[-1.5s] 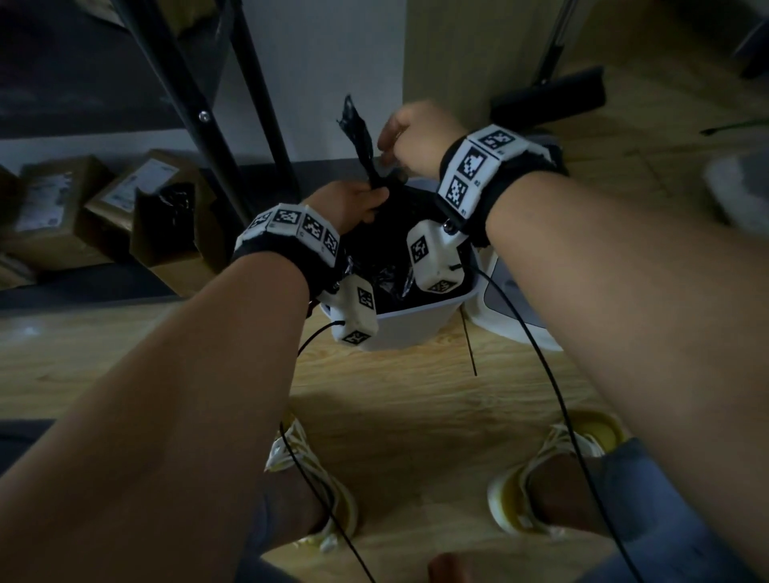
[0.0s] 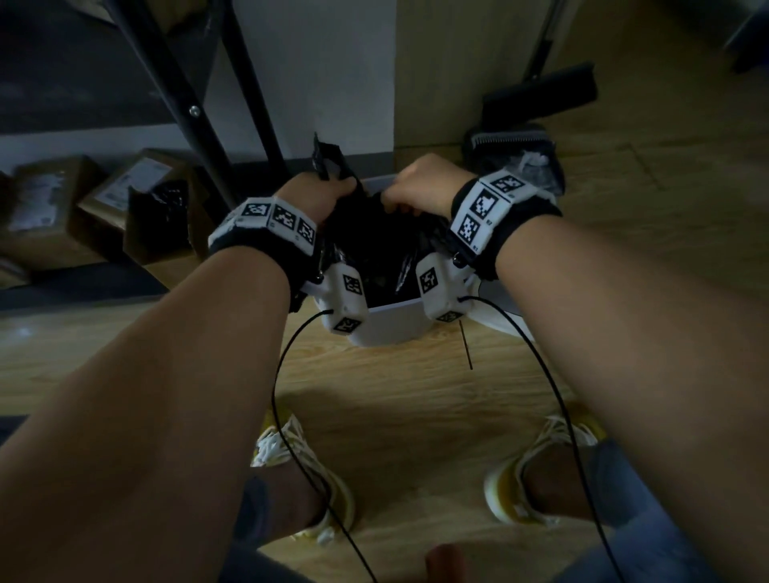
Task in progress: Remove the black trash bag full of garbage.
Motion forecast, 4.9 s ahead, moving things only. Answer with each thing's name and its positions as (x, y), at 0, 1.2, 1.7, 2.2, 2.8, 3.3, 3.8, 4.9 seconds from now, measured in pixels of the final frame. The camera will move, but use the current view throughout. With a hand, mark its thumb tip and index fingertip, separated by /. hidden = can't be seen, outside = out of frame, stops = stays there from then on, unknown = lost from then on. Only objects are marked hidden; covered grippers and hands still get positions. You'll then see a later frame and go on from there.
left hand: (354, 179)/(339, 193) (388, 190)/(372, 192) (373, 204)/(362, 192) (357, 182)/(358, 194) (372, 189)/(358, 193) (321, 214)/(307, 221) (304, 232)/(288, 228) (379, 187)/(359, 206)
right hand: (382, 203)/(385, 204) (378, 202)/(390, 202) (385, 182)/(371, 183) (378, 203)/(369, 197) (395, 189)/(388, 189) (428, 198)/(433, 193) (440, 197)/(442, 195) (377, 198)/(380, 202)

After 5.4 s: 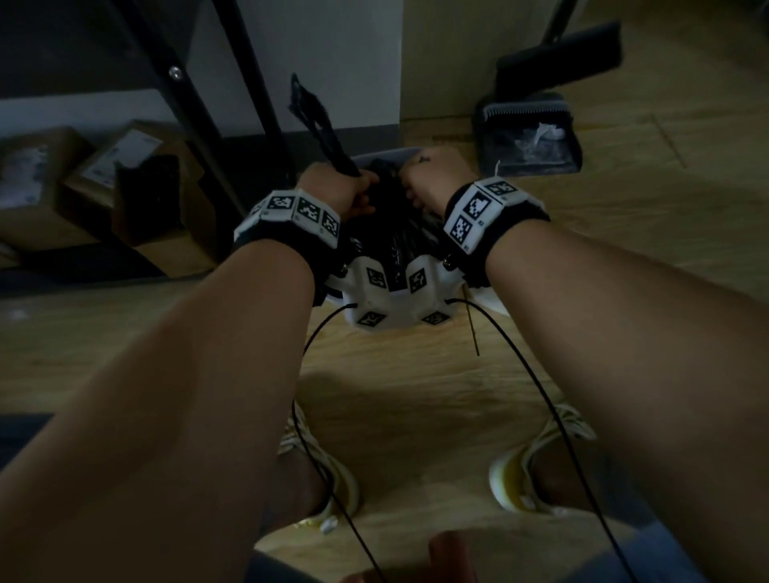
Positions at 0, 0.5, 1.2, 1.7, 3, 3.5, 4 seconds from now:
full black trash bag: (392, 231) (414, 225) (416, 230) (413, 228) (398, 234) (397, 236) (381, 232)
left hand: (367, 182)/(378, 184) (376, 176)/(375, 173) (401, 184)/(394, 195) (396, 177)/(388, 190) (374, 167)/(380, 156) (388, 175)/(387, 183) (358, 216)/(352, 214)
right hand: (404, 172)/(400, 171) (418, 189)/(413, 212) (428, 146)/(407, 153) (420, 175)/(422, 197) (394, 189)/(392, 187) (393, 193)/(387, 190) (413, 199)/(415, 193)

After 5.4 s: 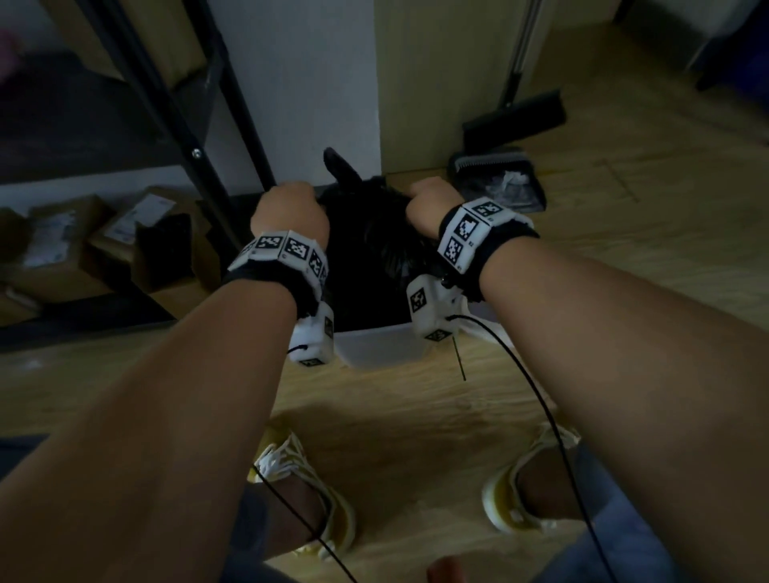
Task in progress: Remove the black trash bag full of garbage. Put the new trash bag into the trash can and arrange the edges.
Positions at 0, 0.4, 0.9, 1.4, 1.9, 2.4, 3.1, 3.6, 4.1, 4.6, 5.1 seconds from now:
full black trash bag: (370, 250) (388, 159) (435, 85) (437, 141) (420, 150) stops
left hand: (301, 207)/(300, 222) (315, 39)/(297, 38) (398, 59)/(388, 68) (414, 114)/(408, 125) (398, 126)/(391, 126) (386, 130)/(373, 115) (283, 232)/(267, 204) (166, 282)/(149, 260) (124, 276)/(121, 282) (128, 278)/(138, 282) (127, 271)/(131, 282)
right hand: (414, 206)/(414, 206) (456, 76)/(446, 103) (509, 32)/(495, 30) (476, 104)/(471, 100) (437, 126)/(443, 112) (417, 129)/(422, 112) (337, 231)/(323, 191) (216, 287)/(200, 249) (170, 262)/(152, 242) (177, 263)/(164, 253) (165, 240)/(167, 247)

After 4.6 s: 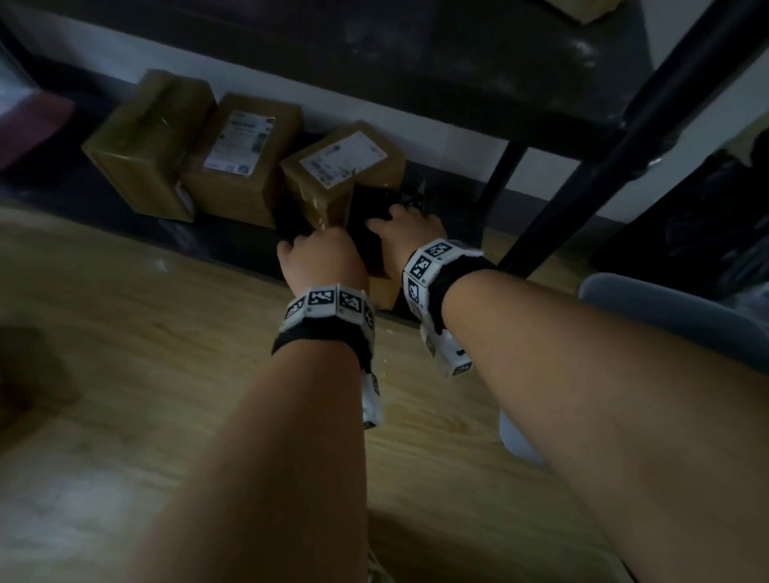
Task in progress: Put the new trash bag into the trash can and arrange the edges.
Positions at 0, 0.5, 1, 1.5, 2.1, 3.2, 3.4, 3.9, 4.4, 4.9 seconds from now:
new empty black trash bag: (373, 222) (374, 223) (379, 209) (471, 288) (766, 325) outside (758, 364) outside outside outside
left hand: (335, 250)/(339, 256) (335, 241)/(342, 261) (368, 236)/(334, 196) (419, 249)/(408, 239) outside/(723, 278) (659, 291)/(616, 278) (723, 277)/(686, 273) (741, 236)/(700, 219) (764, 222)/(687, 198) outside
right hand: (385, 248)/(368, 226) (394, 219)/(384, 224) (423, 171)/(405, 153) (552, 222)/(539, 227) outside outside outside outside outside outside

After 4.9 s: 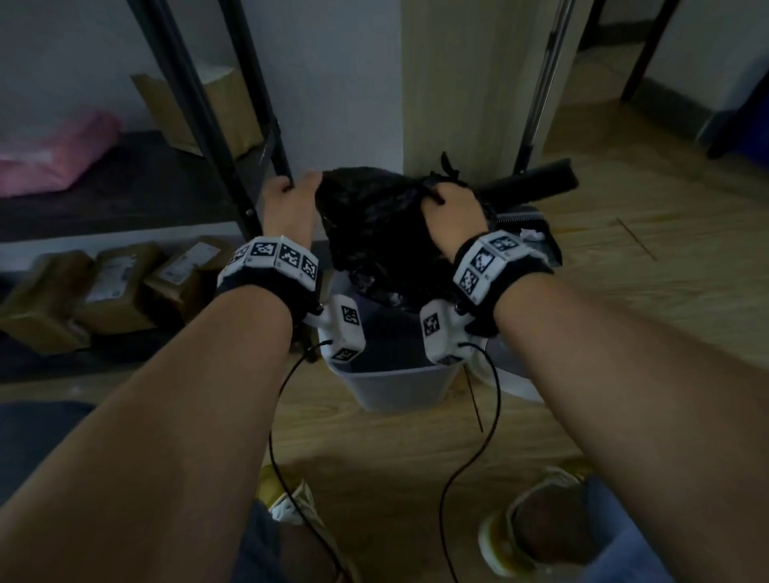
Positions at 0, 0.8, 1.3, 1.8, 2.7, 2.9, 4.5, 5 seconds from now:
new empty black trash bag: (382, 238) (381, 267) (411, 280) (408, 353) (406, 315) (407, 316) (392, 316) (392, 298)
left hand: (318, 165)/(298, 188) (321, 195)/(320, 219) (374, 198)/(371, 216) (346, 286)/(324, 304) (341, 253)/(347, 246) (361, 279)/(365, 281) (331, 337)/(322, 340) (337, 332)/(339, 342)
right hand: (429, 198)/(426, 207) (406, 238)/(416, 203) (464, 178)/(456, 203) (461, 249)/(464, 264) (450, 251)/(448, 264) (438, 252)/(444, 240) (447, 313)/(465, 299) (447, 306)/(451, 308)

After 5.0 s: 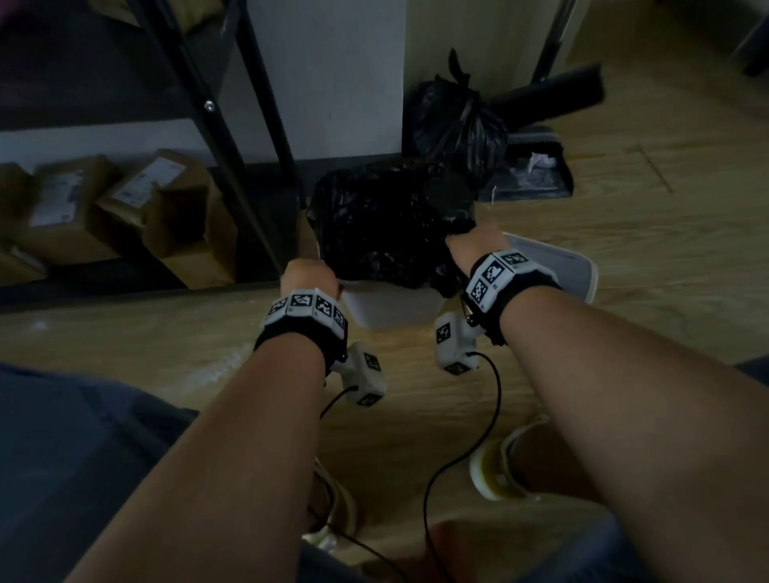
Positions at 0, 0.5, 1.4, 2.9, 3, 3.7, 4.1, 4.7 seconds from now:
new empty black trash bag: (390, 226) (394, 210) (397, 207) (392, 219) (392, 220) (394, 223) stops
left hand: (327, 265)/(330, 276) (328, 261)/(323, 245) (367, 198)/(364, 207) (320, 291)/(317, 287) (321, 296)/(318, 295) (319, 256)/(313, 252) unknown
right hand: (453, 237)/(457, 239) (390, 270)/(404, 239) (437, 181)/(439, 168) (408, 281)/(412, 296) (412, 286)/(408, 292) (483, 235)/(478, 235) (480, 262)/(472, 274) (477, 265)/(477, 277)

